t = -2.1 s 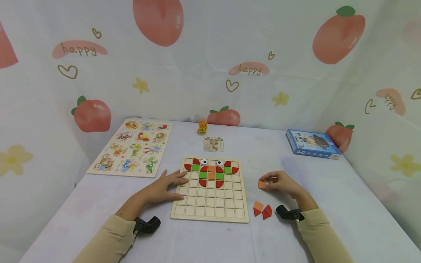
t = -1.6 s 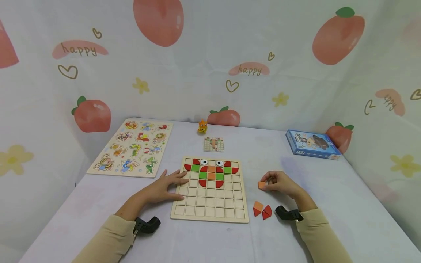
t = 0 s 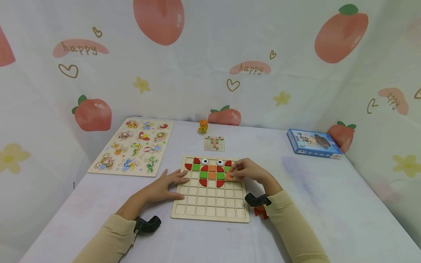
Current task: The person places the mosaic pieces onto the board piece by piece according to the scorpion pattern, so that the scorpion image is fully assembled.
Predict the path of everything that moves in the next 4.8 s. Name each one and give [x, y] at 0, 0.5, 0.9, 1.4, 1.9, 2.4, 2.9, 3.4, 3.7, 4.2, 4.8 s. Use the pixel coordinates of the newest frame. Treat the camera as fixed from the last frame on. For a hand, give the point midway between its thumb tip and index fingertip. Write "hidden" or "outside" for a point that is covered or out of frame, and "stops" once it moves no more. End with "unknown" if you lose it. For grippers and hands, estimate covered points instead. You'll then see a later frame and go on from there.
orange square tile: [230, 177] [214, 177] [212, 181] stops
right hand: [227, 175] [213, 176] [210, 181] [209, 182] [209, 184] [211, 184] [229, 182] [245, 191] [251, 199] [257, 205] [257, 207]

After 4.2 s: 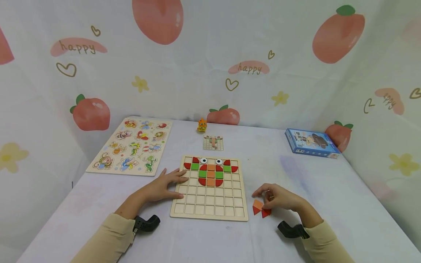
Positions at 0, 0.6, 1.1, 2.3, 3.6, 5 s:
orange square tile: [258, 205] [255, 204] [258, 203] [226, 189] [210, 191] [210, 191]
right hand: [256, 204] [255, 205] [256, 207] [225, 189] [210, 190] [260, 203]

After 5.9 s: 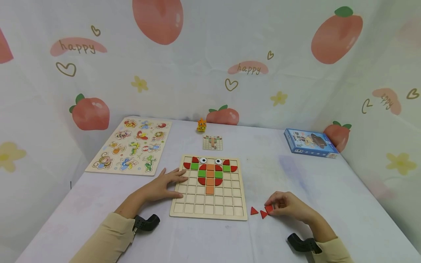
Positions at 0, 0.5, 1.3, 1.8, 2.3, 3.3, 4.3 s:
red quarter-circle tile: [269, 209] [265, 216] [263, 214] [264, 211] [266, 211] [244, 199] [210, 199]
right hand: [267, 211] [267, 212] [260, 215] [260, 214] [264, 214] [242, 199] [209, 199]

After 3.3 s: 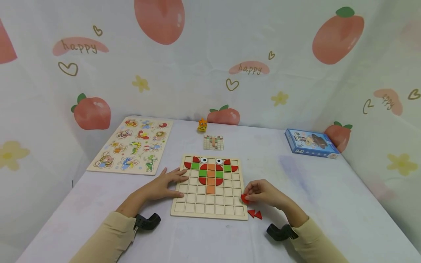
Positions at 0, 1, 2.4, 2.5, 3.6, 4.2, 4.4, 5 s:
red quarter-circle tile: [245, 199] [211, 198] stops
red triangle tile: [252, 213] [252, 213] [252, 213] [252, 213] [255, 209] [244, 194] [238, 193] [223, 197]
right hand: [243, 199] [209, 199] [236, 201] [241, 203] [252, 212] [238, 200] [232, 199] [218, 199]

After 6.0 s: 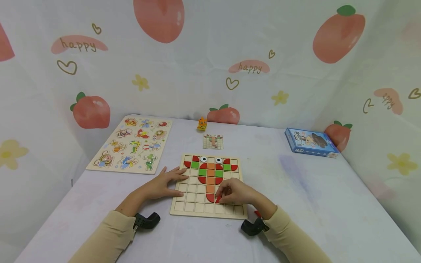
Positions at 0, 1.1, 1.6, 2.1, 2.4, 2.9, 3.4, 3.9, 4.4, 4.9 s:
right hand: [215, 202] [218, 200] [237, 203] [255, 211] [256, 213] [257, 216] [257, 216] [256, 216] [256, 217] [251, 209]

